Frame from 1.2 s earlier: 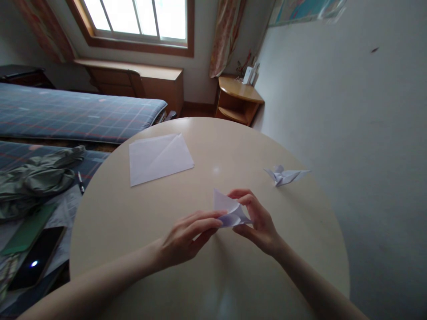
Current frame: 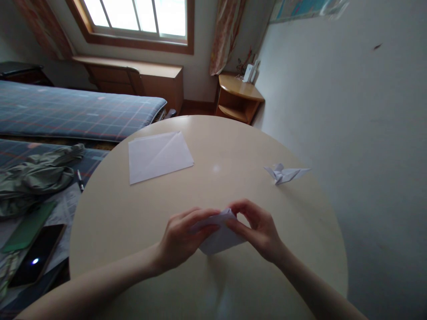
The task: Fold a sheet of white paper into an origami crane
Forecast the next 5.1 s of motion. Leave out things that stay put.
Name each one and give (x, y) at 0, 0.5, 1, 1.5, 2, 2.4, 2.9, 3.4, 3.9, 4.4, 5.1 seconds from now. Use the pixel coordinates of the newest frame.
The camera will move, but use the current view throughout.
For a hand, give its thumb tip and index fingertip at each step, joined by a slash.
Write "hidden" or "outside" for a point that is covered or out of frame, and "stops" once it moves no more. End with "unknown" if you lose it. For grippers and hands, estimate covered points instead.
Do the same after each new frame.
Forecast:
folded white origami paper: (222, 233) (228, 215) (215, 201) (217, 207) (215, 209) (213, 221) (216, 203) (216, 201) (219, 203) (217, 203) (221, 200)
left hand: (216, 228)/(220, 214) (221, 224)/(213, 198) (203, 194)/(202, 198) (202, 195)/(206, 201) (202, 197)/(206, 201) (208, 201)/(208, 206) (211, 190)/(217, 187) (205, 197)/(215, 186) (207, 199)/(218, 187) (209, 206)/(214, 198) (213, 212)/(214, 190)
right hand: (227, 221)/(226, 214) (241, 191)/(240, 193) (234, 203)/(235, 200) (225, 209)/(220, 204) (222, 217)/(220, 212) (220, 210)/(220, 199) (228, 197)/(223, 188) (215, 222)/(210, 202) (212, 266)/(214, 219) (226, 207)/(219, 192) (239, 196)/(232, 180)

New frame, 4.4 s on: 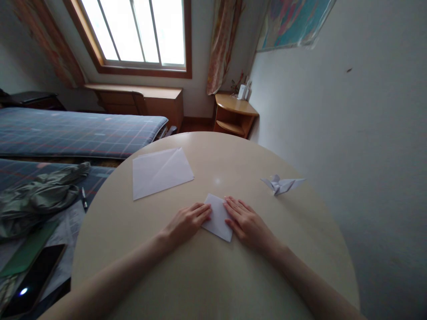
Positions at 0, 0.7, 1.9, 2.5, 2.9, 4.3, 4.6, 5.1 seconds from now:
folded white origami paper: (218, 216) (222, 213) (218, 228) (217, 233) (219, 224) (213, 219) stops
left hand: (210, 219)/(215, 211) (215, 226)/(215, 203) (208, 206)/(212, 203) (213, 212)/(218, 202) (211, 214)/(209, 191) (205, 207)/(209, 202) (206, 212)/(211, 206) (207, 213)/(213, 209)
right hand: (227, 220)/(220, 204) (238, 208)/(232, 193) (231, 218)/(221, 211) (215, 219)/(213, 202) (219, 206)/(216, 202) (221, 210)/(225, 205) (218, 215)/(223, 223) (219, 216)/(225, 225)

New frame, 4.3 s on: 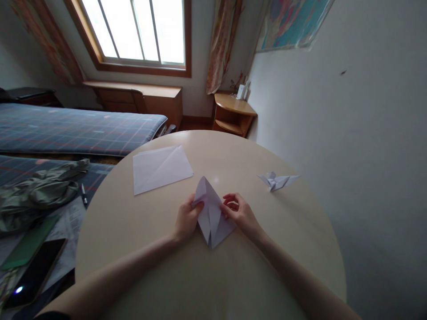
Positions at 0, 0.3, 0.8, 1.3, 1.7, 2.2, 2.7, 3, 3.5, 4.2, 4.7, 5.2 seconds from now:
folded white origami paper: (211, 213) (210, 215) (211, 216) (213, 220) (213, 216) (211, 217) (212, 215) (214, 219) (214, 221) (215, 226) stops
left hand: (204, 203)/(208, 197) (205, 207)/(210, 202) (206, 208)/(211, 204) (206, 208)/(214, 197) (209, 203)/(210, 199) (204, 206)/(209, 211) (203, 197)/(222, 203) (202, 192)/(218, 191) (211, 221)/(220, 196) (215, 213)/(220, 213) (216, 215)/(223, 215) (212, 208)/(213, 212)
right hand: (219, 204)/(223, 201) (216, 209)/(221, 218) (217, 211)/(223, 219) (218, 209)/(212, 202) (221, 204)/(215, 200) (218, 208)/(213, 198) (219, 208)/(212, 202) (224, 206)/(221, 210) (222, 209)/(217, 211) stops

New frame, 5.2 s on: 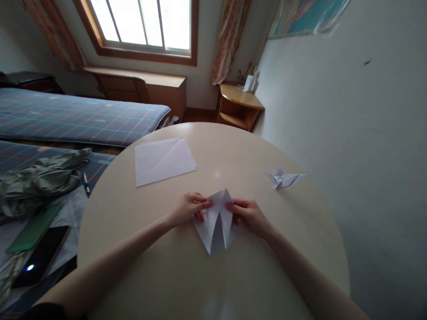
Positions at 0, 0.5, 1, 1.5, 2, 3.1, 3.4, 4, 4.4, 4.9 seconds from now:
folded white origami paper: (218, 221) (219, 222) (219, 224) (218, 216) (214, 212) (218, 215) (219, 215) (219, 215) (214, 214) (212, 215)
left hand: (215, 204)/(216, 207) (214, 205)/(220, 201) (210, 202)/(218, 198) (209, 199)/(214, 201) (207, 202)/(213, 203) (215, 213)/(219, 206) (218, 232)/(218, 202) (219, 233)/(219, 202) (209, 224)/(212, 204) (205, 208)/(211, 202)
right hand: (226, 206)/(220, 205) (227, 206)/(220, 203) (228, 205)/(221, 206) (235, 205)/(222, 202) (224, 206)/(217, 198) (229, 201)/(223, 194) (229, 204)/(223, 193) (228, 208)/(221, 195) (238, 209)/(230, 212) (223, 225)/(226, 228)

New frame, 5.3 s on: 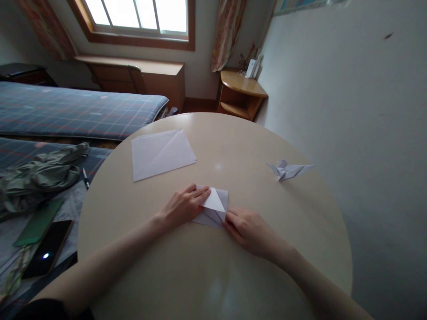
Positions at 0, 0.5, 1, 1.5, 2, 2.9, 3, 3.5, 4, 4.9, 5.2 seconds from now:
left hand: (204, 201)/(211, 192) (208, 206)/(216, 188) (204, 202)/(216, 190) (203, 200)/(216, 191) (203, 201)/(216, 189) (203, 201)/(215, 188) (204, 201)/(215, 189) (214, 222)/(218, 191) (210, 201)/(217, 193) (222, 209)/(219, 186) (225, 225)/(217, 185)
right hand: (225, 222)/(228, 228) (232, 219)/(232, 226) (239, 219)/(234, 226) (237, 223)/(234, 228) (242, 226)/(241, 231) (231, 223)/(235, 223) (231, 223)/(235, 224) (234, 228)/(239, 229) (240, 203)/(238, 205) (232, 203)/(221, 195) (232, 204)/(221, 196)

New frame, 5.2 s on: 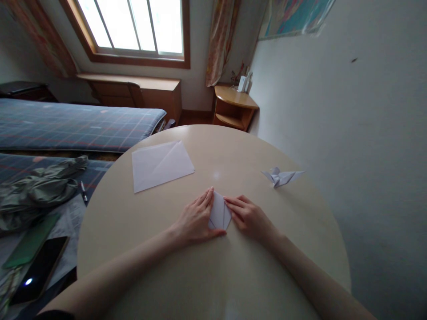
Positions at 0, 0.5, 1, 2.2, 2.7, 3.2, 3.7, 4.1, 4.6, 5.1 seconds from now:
folded white origami paper: (219, 212) (216, 212) (215, 216) (215, 214) (216, 215) (218, 216) (215, 212) (213, 205) stops
left hand: (225, 234)/(216, 194) (217, 237)/(217, 195) (207, 213)/(215, 207) (205, 200)/(204, 196) (215, 219)/(218, 205) (219, 225)/(218, 209) (212, 219)/(217, 207) (205, 211)/(215, 208) (209, 216)/(214, 210) (211, 216)/(213, 212)
right hand: (231, 212)/(220, 204) (229, 207)/(218, 196) (228, 213)/(216, 201) (226, 204)/(216, 198) (223, 214)/(214, 200) (224, 217)/(215, 200) (227, 220)/(221, 210) (229, 220)/(221, 216) (223, 217)/(214, 210) (224, 216)/(217, 209)

